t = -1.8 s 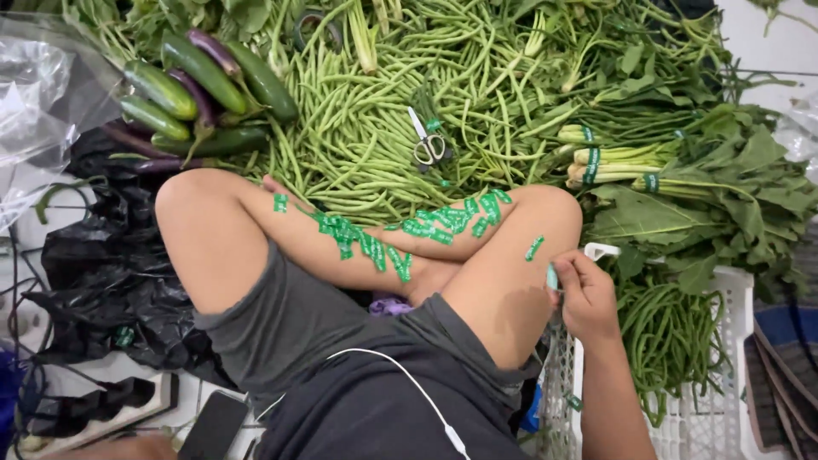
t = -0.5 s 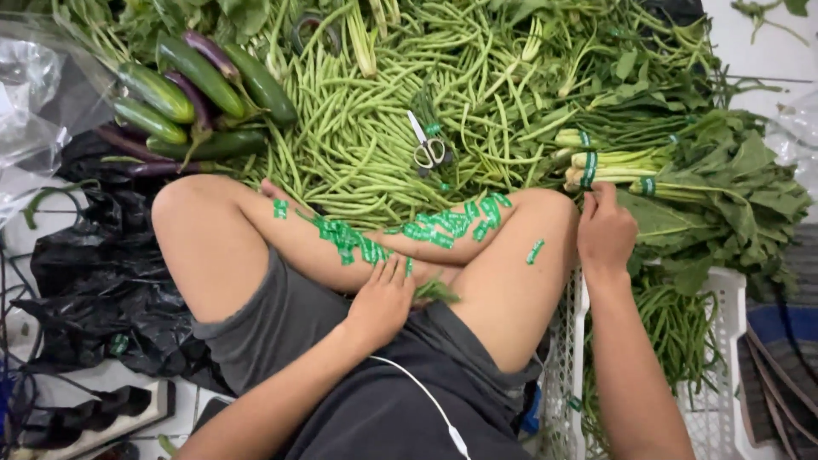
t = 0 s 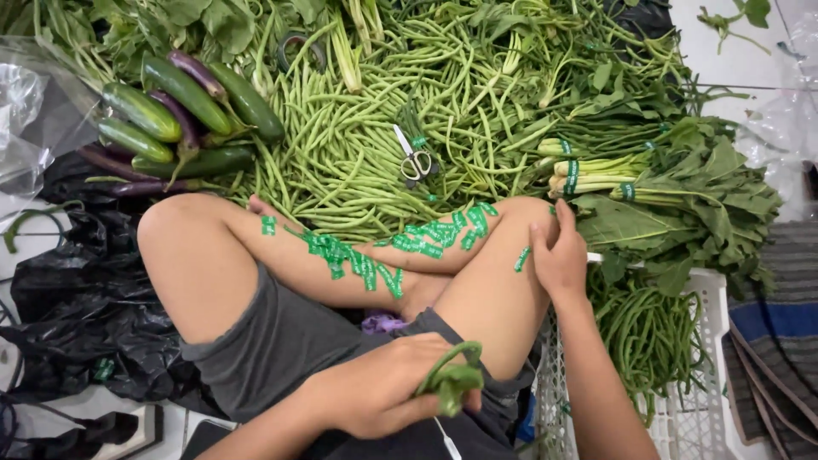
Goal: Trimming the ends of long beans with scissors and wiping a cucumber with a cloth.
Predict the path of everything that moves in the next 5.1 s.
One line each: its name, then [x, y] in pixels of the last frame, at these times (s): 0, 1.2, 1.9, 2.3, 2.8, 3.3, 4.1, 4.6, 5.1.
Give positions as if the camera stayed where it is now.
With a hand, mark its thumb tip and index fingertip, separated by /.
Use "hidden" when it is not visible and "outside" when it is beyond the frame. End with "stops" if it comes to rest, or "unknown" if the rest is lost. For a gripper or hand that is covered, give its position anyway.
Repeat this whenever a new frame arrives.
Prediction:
folded bunch of long beans: [450, 378] [701, 310] hidden hidden hidden hidden hidden hidden hidden
small folded bundle of long beans: [417, 138] [417, 138] [417, 138] [417, 138] [417, 138] [417, 138] [417, 138] [397, 147] [393, 163]
black and white handled scissors: [412, 156] [412, 156] [412, 156] [412, 156] [403, 156] [418, 159] [421, 146] [410, 155] [456, 164]
green printed tape band: [419, 141] [419, 141] [419, 141] [419, 141] hidden hidden hidden hidden [396, 163]
left hand: [451, 400]/[466, 394] [404, 286]/[412, 279] [408, 292]/[418, 283] [269, 217]/[275, 203] [239, 238]/[246, 227] [141, 325]/[149, 309] [314, 209]/[321, 199] [400, 149]/[394, 148] [389, 147]/[391, 151]
right hand: [535, 229]/[559, 204] [686, 320]/[691, 308] [686, 328]/[725, 336] [540, 224]/[539, 204] [408, 176]/[418, 149] [435, 172]/[431, 148] [420, 156]/[426, 155] [405, 166]/[410, 157] [452, 171]/[452, 138]

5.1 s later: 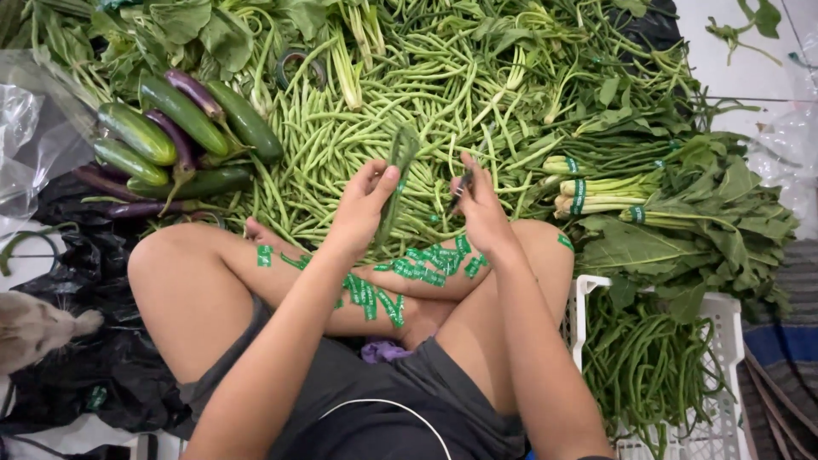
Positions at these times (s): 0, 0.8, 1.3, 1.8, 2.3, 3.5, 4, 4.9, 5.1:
small folded bundle of long beans: [397, 183] [414, 247] [418, 253] [418, 257] [422, 256] [424, 267] [426, 262] [434, 263] [434, 262]
black and white handled scissors: [463, 187] [484, 307] [470, 313] [467, 304] [451, 302] [517, 251] [498, 235] [471, 212] [471, 212]
green printed tape band: [401, 184] [416, 247] [421, 254] [419, 257] [423, 255] hidden hidden [459, 238] hidden
left hand: [394, 172]/[396, 174] [432, 281]/[425, 227] [442, 286]/[435, 241] [441, 286]/[436, 242] [432, 278]/[428, 241] [419, 277]/[436, 272] [421, 281]/[437, 268] [435, 281]/[425, 230] [435, 283]/[433, 236]
right hand: [459, 194]/[459, 160] [487, 317]/[465, 299] [477, 318]/[455, 309] [476, 311]/[462, 301] [453, 313]/[452, 297] [509, 260]/[514, 236] [472, 189]/[475, 196] [473, 235]/[466, 227] [501, 215]/[495, 214]

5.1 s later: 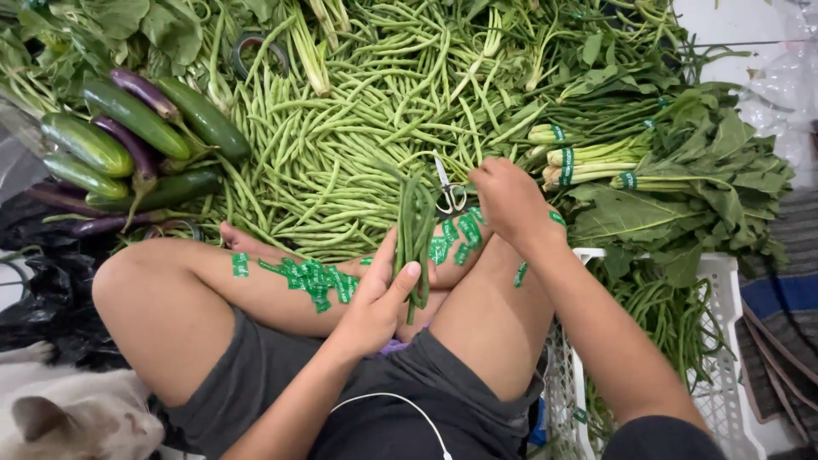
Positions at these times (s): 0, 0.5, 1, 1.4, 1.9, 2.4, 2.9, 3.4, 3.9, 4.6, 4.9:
small folded bundle of long beans: [414, 239] [419, 236] [479, 258] [703, 273] hidden hidden hidden hidden hidden hidden hidden
left hand: [412, 264]/[407, 214] [417, 270]/[411, 221] [463, 299]/[463, 239] [458, 323]/[479, 282] [470, 320]/[486, 275] [475, 329]/[495, 279] [470, 340]/[494, 297] [442, 349]/[463, 311] [375, 325]/[389, 293] [356, 233]/[369, 212] [351, 187]/[355, 167]
right hand: [478, 184]/[472, 184] [460, 231]/[445, 216] [461, 256]/[454, 238] [667, 281]/[683, 260] [649, 298]/[689, 301] [670, 290]/[699, 297] [656, 284]/[685, 290] [661, 283]/[686, 292] [670, 274]/[711, 271] [461, 126]/[460, 106] [383, 134]/[385, 116]

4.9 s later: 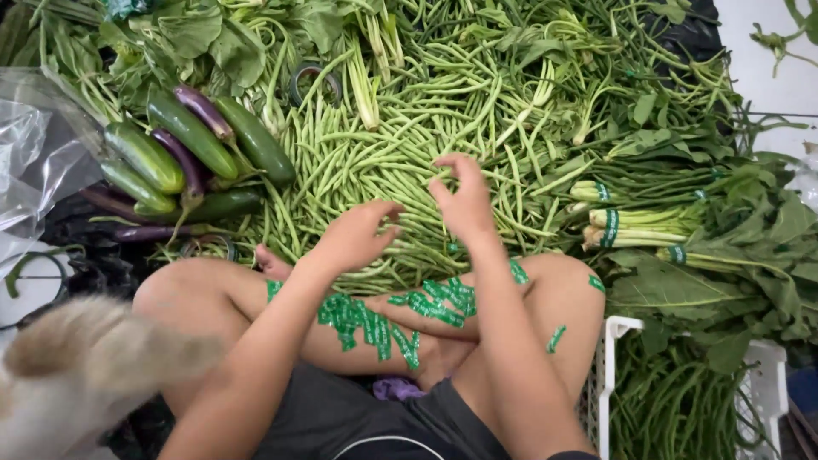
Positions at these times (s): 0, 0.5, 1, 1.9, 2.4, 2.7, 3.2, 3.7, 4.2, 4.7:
green cucumber: [144, 157] [144, 157] [144, 157] [144, 157] [144, 157] [144, 157] [134, 147] [145, 153] [162, 163] [181, 177]
left hand: [396, 233]/[401, 212] [379, 221]/[379, 211] [368, 186]/[368, 175] [385, 209]/[397, 189] [372, 206]/[379, 179] [253, 161]/[251, 144] [179, 157]/[121, 136] [156, 155]/[124, 155] [177, 173]/[164, 186] [179, 168]/[193, 170]
right hand: [434, 184]/[438, 166] [421, 201]/[419, 188] [410, 209]/[411, 189] [406, 213]/[418, 173] [405, 210]/[415, 171] [404, 210]/[414, 172] [404, 207]/[416, 170] [411, 203]/[418, 163] [608, 257]/[607, 244] [623, 382]/[621, 365]

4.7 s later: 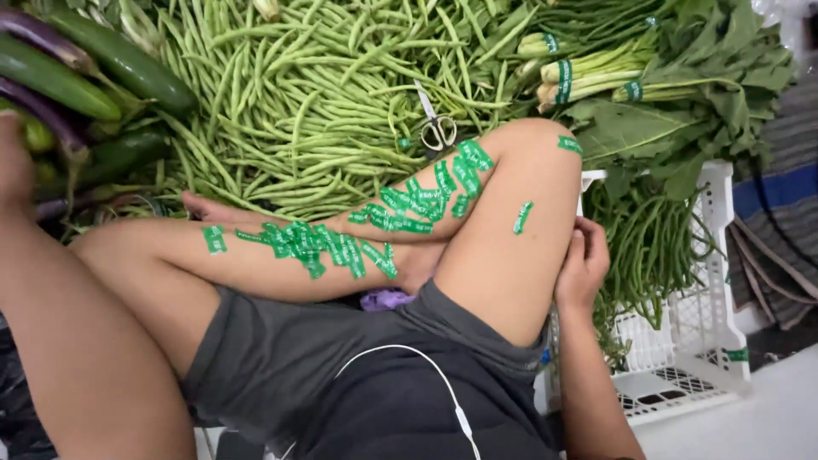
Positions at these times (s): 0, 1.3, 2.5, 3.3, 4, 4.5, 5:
purple cloth: [386, 300] [392, 290] hidden outside [384, 93] [401, 29] [357, 67]
green cucumber: [19, 128] outside outside outside outside outside outside
left hand: [8, 115]/[33, 116] outside [36, 92]/[14, 131] [14, 99]/outside [16, 94]/outside [21, 105]/outside outside
right hand: [577, 239]/[574, 224] [408, 312]/[401, 294] unknown

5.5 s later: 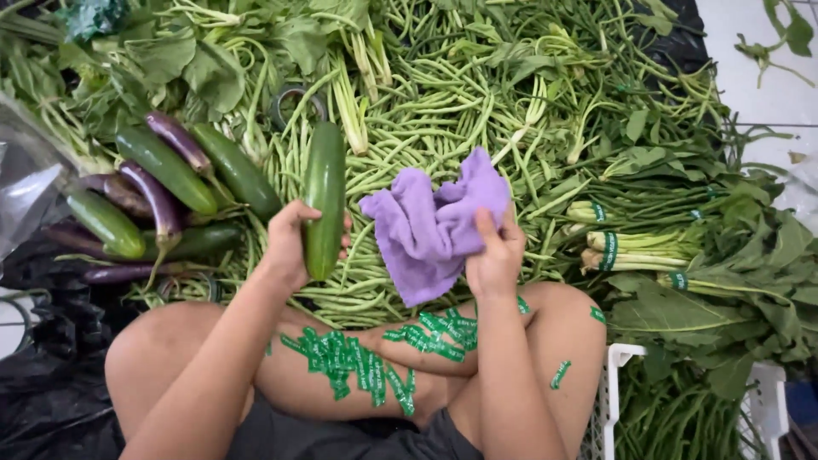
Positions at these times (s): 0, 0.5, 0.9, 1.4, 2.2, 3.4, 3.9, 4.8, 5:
purple cloth: [435, 224] [459, 226] [410, 250] [419, 273] [423, 282] [396, 270] [399, 289] [381, 260] [395, 287]
green cucumber: [323, 199] [347, 200] [384, 203] [356, 237] [378, 267] [395, 330] [363, 282] [403, 309] [349, 261]
left hand: [315, 211]/[342, 205] [346, 221]/[359, 207] [344, 206]/[387, 204] [334, 243]/[365, 238] [374, 280]/[372, 276] [384, 313]/[393, 272] [335, 260]/[365, 258] [404, 295]/[397, 251] [353, 265]/[333, 226]
right hand: [490, 210]/[491, 201] [542, 237]/[516, 194] [365, 301]/[346, 276] [362, 315]/[372, 266] [377, 324]/[396, 272] [423, 271]/[416, 221] [376, 312]/[363, 252] [425, 254]/[421, 209] [376, 308]/[372, 254]

